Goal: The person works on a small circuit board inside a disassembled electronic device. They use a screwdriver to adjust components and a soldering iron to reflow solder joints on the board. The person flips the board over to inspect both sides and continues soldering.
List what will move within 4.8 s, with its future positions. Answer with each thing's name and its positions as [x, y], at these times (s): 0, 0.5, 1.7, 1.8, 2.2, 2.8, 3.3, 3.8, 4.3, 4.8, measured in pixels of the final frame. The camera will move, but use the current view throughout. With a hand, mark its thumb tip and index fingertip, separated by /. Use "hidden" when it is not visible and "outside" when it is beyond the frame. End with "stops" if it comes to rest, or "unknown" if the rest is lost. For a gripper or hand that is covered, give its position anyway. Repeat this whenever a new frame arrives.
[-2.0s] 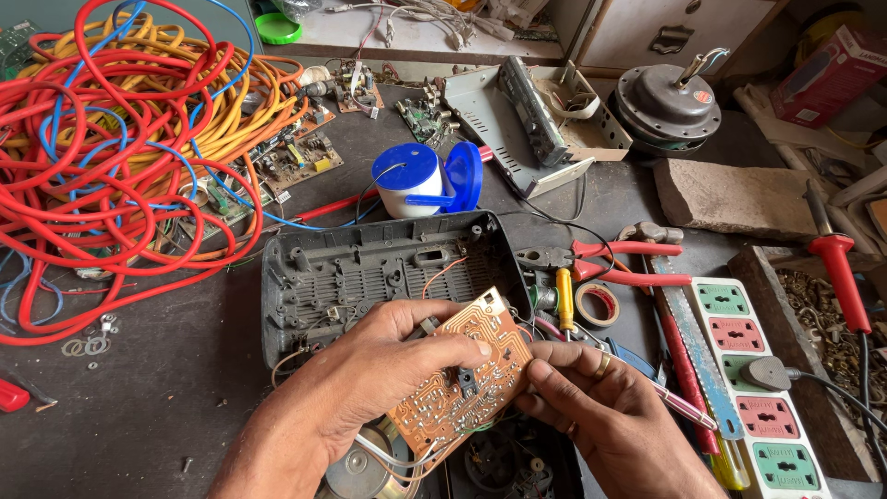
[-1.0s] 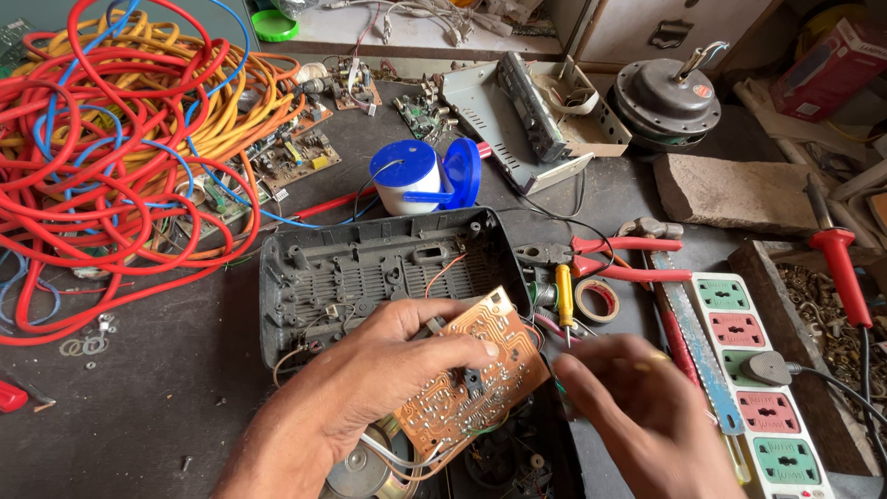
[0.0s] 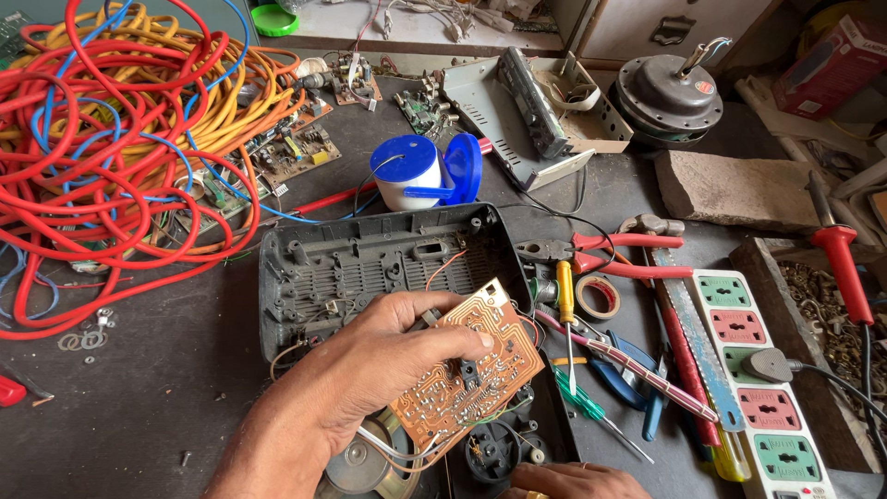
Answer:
right hand: outside/[514, 483] [553, 369]/[549, 347] [537, 374]/[519, 364] [539, 375]/[518, 365] [538, 376]/[518, 365] [539, 372]/[519, 367] [538, 376]/[519, 363] [539, 377]/[518, 364] [541, 376]/[528, 361] [552, 377]/[528, 356]

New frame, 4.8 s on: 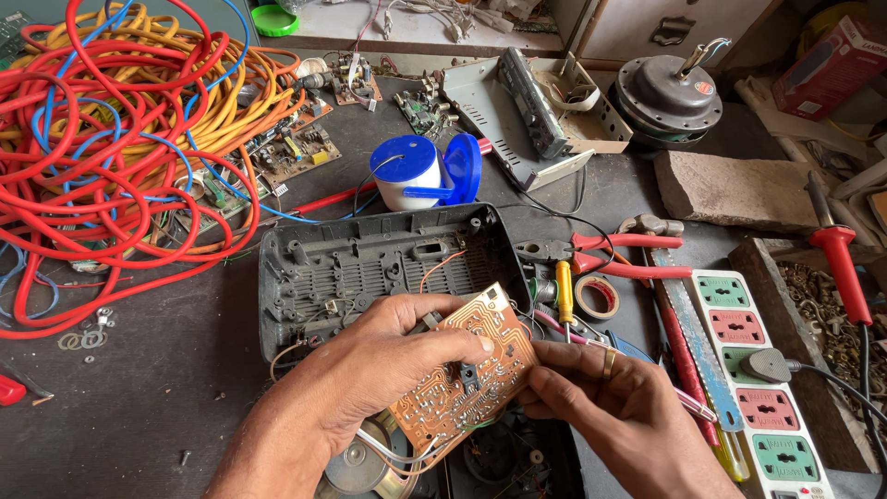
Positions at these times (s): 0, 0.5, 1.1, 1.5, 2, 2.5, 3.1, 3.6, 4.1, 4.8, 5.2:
red-handled soldering iron: [836, 245] [836, 245] [836, 245] [836, 245] [836, 245] [836, 245] [836, 245] [836, 245] [836, 245] [872, 216] [808, 222]
left hand: [489, 342]/[493, 323] [489, 341]/[491, 323] [491, 345]/[491, 322] [492, 343]/[489, 321] [490, 350]/[497, 323] [492, 350]/[497, 325] [487, 349]/[486, 323] [484, 346]/[476, 318] [482, 345]/[473, 323] [485, 340]/[467, 312] [487, 347]/[485, 324]
right hand: [549, 376]/[525, 355] [541, 370]/[536, 350] [539, 374]/[531, 363] [542, 374]/[530, 363] [536, 377]/[532, 365] [535, 380]/[536, 367] [540, 373]/[533, 365] [546, 359]/[535, 359] outside/[828, 289] outside/[863, 272] [793, 241]/[811, 236]

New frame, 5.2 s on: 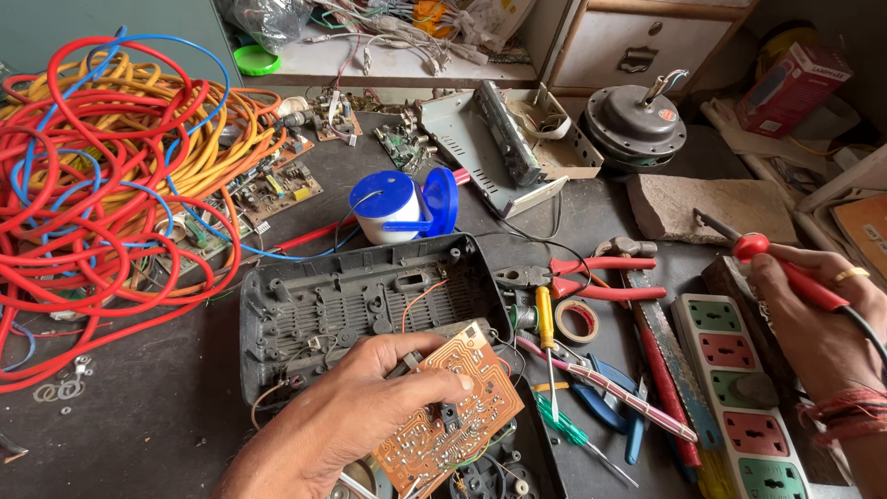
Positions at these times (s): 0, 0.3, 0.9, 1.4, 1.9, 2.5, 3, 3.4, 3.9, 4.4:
red-handled soldering iron: [758, 252] [767, 247] [747, 269] [753, 247] outside [812, 403] [749, 426] [705, 442] [665, 449] [661, 448]
left hand: [461, 383]/[462, 357] [467, 383]/[461, 354] [464, 378]/[459, 345] [462, 378]/[448, 344] [463, 377]/[451, 345] [461, 376]/[460, 354] [467, 367]/[455, 348] [463, 377]/[447, 346] [446, 369]/[429, 347] [451, 365]/[451, 348]
right hand: [756, 263]/[773, 257] [761, 264]/[768, 258] [746, 274]/[752, 260] [752, 263]/[760, 246] outside/[863, 336] [840, 404]/[817, 383] [797, 420]/[776, 399] [738, 449]/[718, 431] [706, 457]/[692, 440] [704, 457]/[691, 437]

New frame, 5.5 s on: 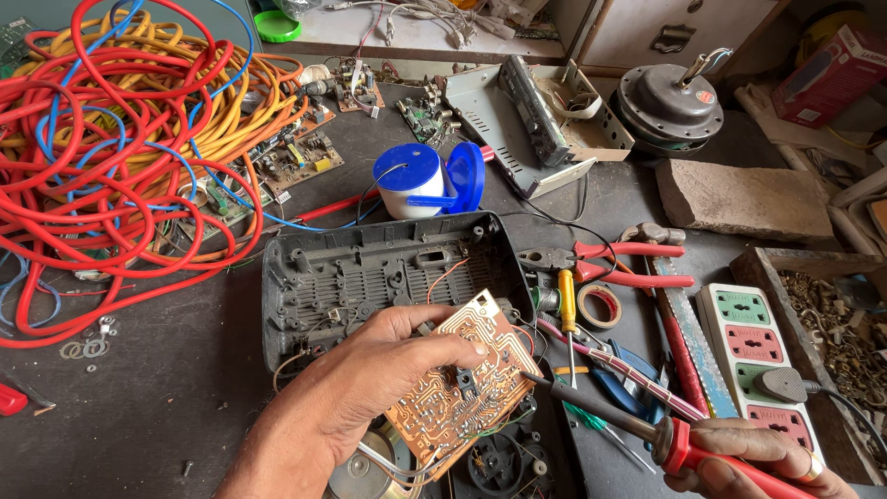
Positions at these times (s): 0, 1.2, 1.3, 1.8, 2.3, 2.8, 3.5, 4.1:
red-handled soldering iron: [682, 448] [684, 449] [685, 449] [692, 447] outside [874, 297] [854, 296] [854, 296]
left hand: [481, 346]/[477, 329] [473, 348]/[457, 329] [471, 347]/[458, 332] [474, 342]/[464, 330] [451, 353]/[442, 325] [474, 348]/[461, 327] [477, 345]/[474, 331] [484, 350]/[492, 338]
right hand: [714, 456]/[710, 439] [737, 464]/[713, 447] [749, 459]/[716, 444] [727, 472]/[714, 443] outside outside/[879, 311] [538, 370]/[531, 351] [533, 372]/[522, 374]

